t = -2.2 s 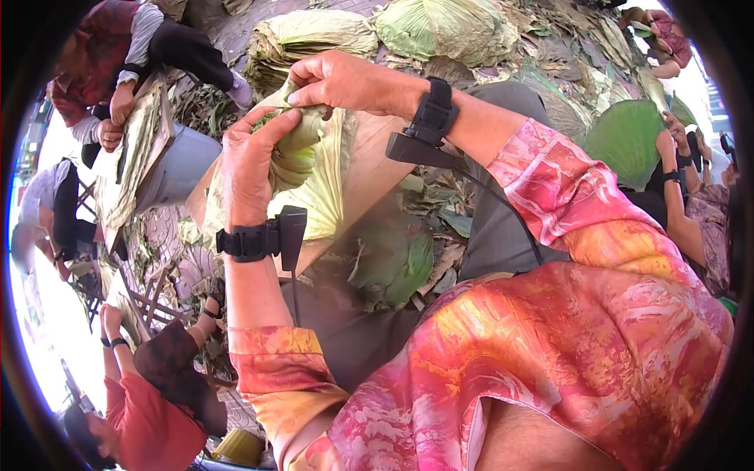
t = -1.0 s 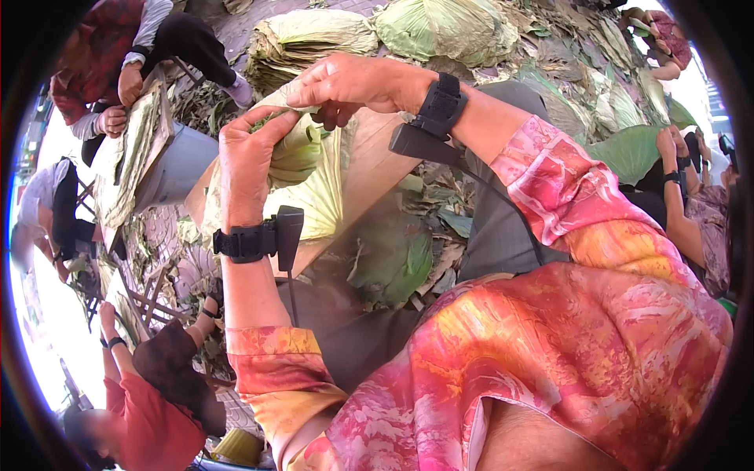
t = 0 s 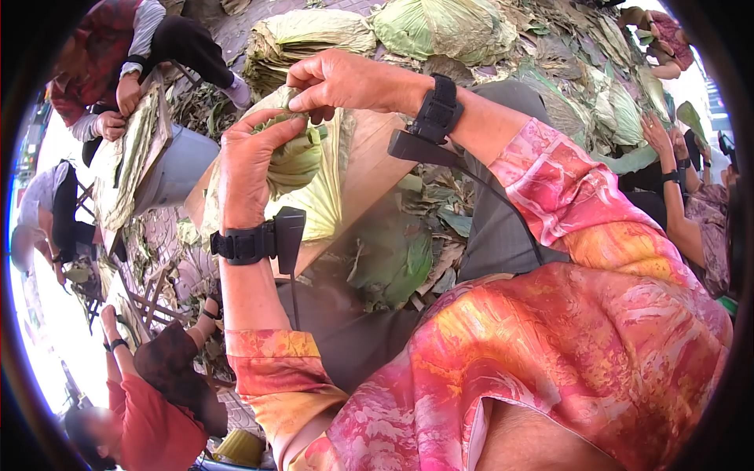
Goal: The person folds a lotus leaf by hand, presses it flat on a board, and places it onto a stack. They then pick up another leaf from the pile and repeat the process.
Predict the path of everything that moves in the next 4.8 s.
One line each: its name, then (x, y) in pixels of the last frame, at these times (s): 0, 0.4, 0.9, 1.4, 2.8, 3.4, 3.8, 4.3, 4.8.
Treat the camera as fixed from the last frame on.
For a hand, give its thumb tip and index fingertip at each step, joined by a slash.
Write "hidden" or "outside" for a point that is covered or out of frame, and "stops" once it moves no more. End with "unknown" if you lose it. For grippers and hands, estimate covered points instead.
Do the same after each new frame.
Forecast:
pale green lotus leaf: (295, 153) (298, 156) (297, 160) (298, 159) (282, 151) (225, 204) (211, 203) (213, 206) (256, 136)
narrow green leaf strip: hidden hidden hidden hidden (374, 179) (345, 193) (323, 183) hidden hidden
left hand: (299, 120)/(294, 112) (299, 124)/(292, 116) (298, 123)/(298, 120) (289, 119)/(292, 112) (213, 119)/(220, 112) (151, 195)/(155, 183) (130, 210)/(134, 200) (154, 188)/(159, 174) (162, 145)/(201, 127)
right hand: (292, 107)/(295, 108) (293, 112)/(297, 117) (290, 110)/(297, 117) (285, 106)/(297, 116) (344, 137)/(323, 100) (334, 159)/(321, 128) (335, 188)/(333, 172) (338, 220)/(333, 198) (279, 98)/(271, 98)

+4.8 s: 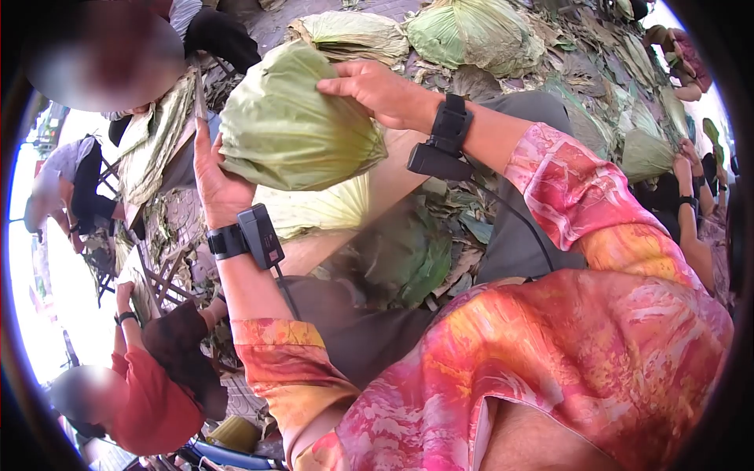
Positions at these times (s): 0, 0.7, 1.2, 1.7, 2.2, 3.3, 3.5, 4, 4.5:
pale green lotus leaf: (295, 122) (308, 137) (305, 138) stops
left hand: (202, 120)/(241, 109) (252, 166)/(256, 163) (268, 169)/(260, 174) (271, 181)/(270, 182) (272, 187)/(274, 188) (241, 185)/(238, 184) (239, 186)/(235, 186) (242, 192)/(240, 197) (305, 181)/(271, 168)
right hand: (320, 89)/(311, 88) (350, 114)/(351, 115) (343, 132)/(348, 128) (342, 129)/(344, 128) (342, 129)/(344, 128) (318, 175)/(303, 152) (317, 176)/(304, 152) (312, 175)/(304, 149) (311, 167)/(308, 134)

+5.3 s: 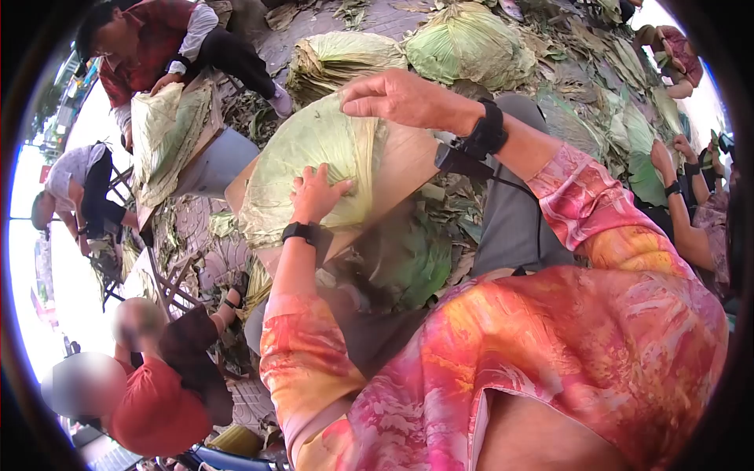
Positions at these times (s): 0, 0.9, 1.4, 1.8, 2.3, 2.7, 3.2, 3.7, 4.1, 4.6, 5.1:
tan dried lotus leaf: hidden hidden (289, 359) (289, 359) (289, 359) (291, 354) (287, 373) (201, 309) (220, 156) (394, 172) (378, 194)
left hand: (349, 186)/(323, 167) (293, 339)/(296, 334) (343, 345)/(346, 345) (315, 351)/(309, 352) (284, 340)/(268, 339) (295, 339)/(280, 339) (252, 348)/(247, 344) (143, 351)/(140, 332) (129, 262)/(138, 235) (284, 214)/(286, 211) (304, 222)/(304, 217)
right hand: (349, 112)/(349, 113) (389, 152)/(393, 151) (390, 165)/(399, 165) (390, 172)/(400, 171) (392, 178)/(401, 177) (393, 177)/(402, 176) (390, 174)/(398, 171) (393, 169)/(395, 165) (394, 140)/(361, 133) (399, 114)/(390, 134) (408, 159)/(410, 153)

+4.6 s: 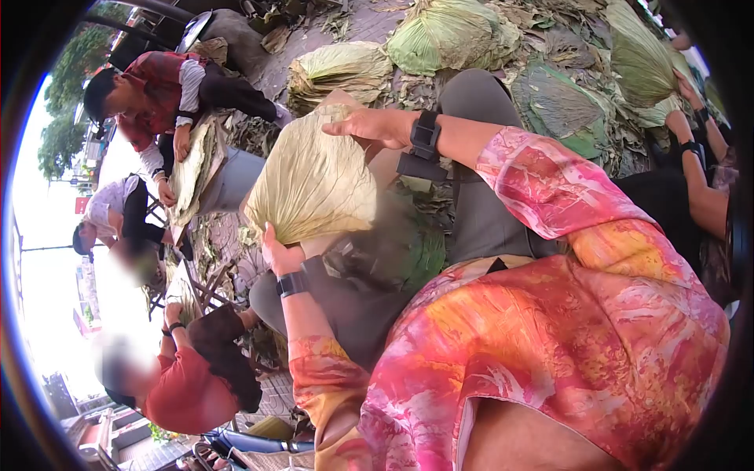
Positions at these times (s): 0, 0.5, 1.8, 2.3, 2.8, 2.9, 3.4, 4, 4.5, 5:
tan dried lotus leaf: (313, 179) (325, 197) (250, 179) (276, 168) (269, 181) (271, 182) (284, 180) (292, 177) (297, 162) (315, 152)
left hand: (271, 221)/(275, 218) (290, 226)/(292, 222) (267, 203)/(264, 199) (294, 200)/(292, 197) (298, 204)/(301, 203) (289, 210)/(291, 209) (270, 241)/(273, 244) (266, 253)/(273, 249) (313, 205)/(303, 202) (279, 193)/(279, 188)
right hand: (325, 128)/(332, 144) (373, 159)/(375, 153) (340, 114)/(341, 97) (303, 172)/(307, 157) (319, 207)/(309, 193) (322, 209)/(314, 195) (324, 208)/(317, 194) (326, 209)/(319, 197) (324, 212)/(324, 199) (321, 198)/(326, 183)

